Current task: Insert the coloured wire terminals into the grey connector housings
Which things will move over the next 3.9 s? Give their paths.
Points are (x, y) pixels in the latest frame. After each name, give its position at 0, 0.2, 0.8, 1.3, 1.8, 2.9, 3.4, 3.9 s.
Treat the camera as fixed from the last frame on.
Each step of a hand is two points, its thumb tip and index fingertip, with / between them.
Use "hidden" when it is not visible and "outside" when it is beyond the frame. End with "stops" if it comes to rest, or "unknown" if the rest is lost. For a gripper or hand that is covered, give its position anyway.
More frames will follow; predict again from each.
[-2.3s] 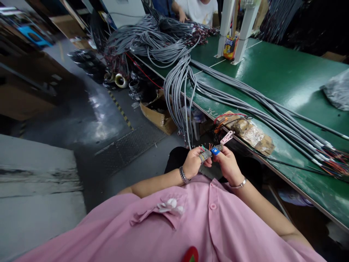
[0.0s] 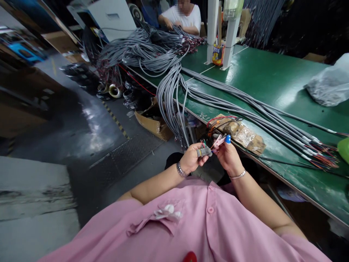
grey cable with coloured wire ends: (203, 150) (204, 151) (202, 154) (204, 152) (202, 157) (205, 160) (204, 160) (201, 158)
left hand: (210, 150)/(209, 153) (211, 151)/(210, 154) (208, 153)/(208, 157) (210, 150)/(209, 154) (209, 156)/(207, 159) (212, 159)/(209, 163) (211, 160)/(209, 164) (209, 157)/(207, 161)
right hand: (227, 136)/(217, 141) (226, 136)/(220, 141) (225, 138)/(218, 141) (227, 137)/(219, 140) (223, 143)/(215, 151) (214, 159)/(215, 158) (212, 158)/(213, 158) (222, 149)/(217, 154)

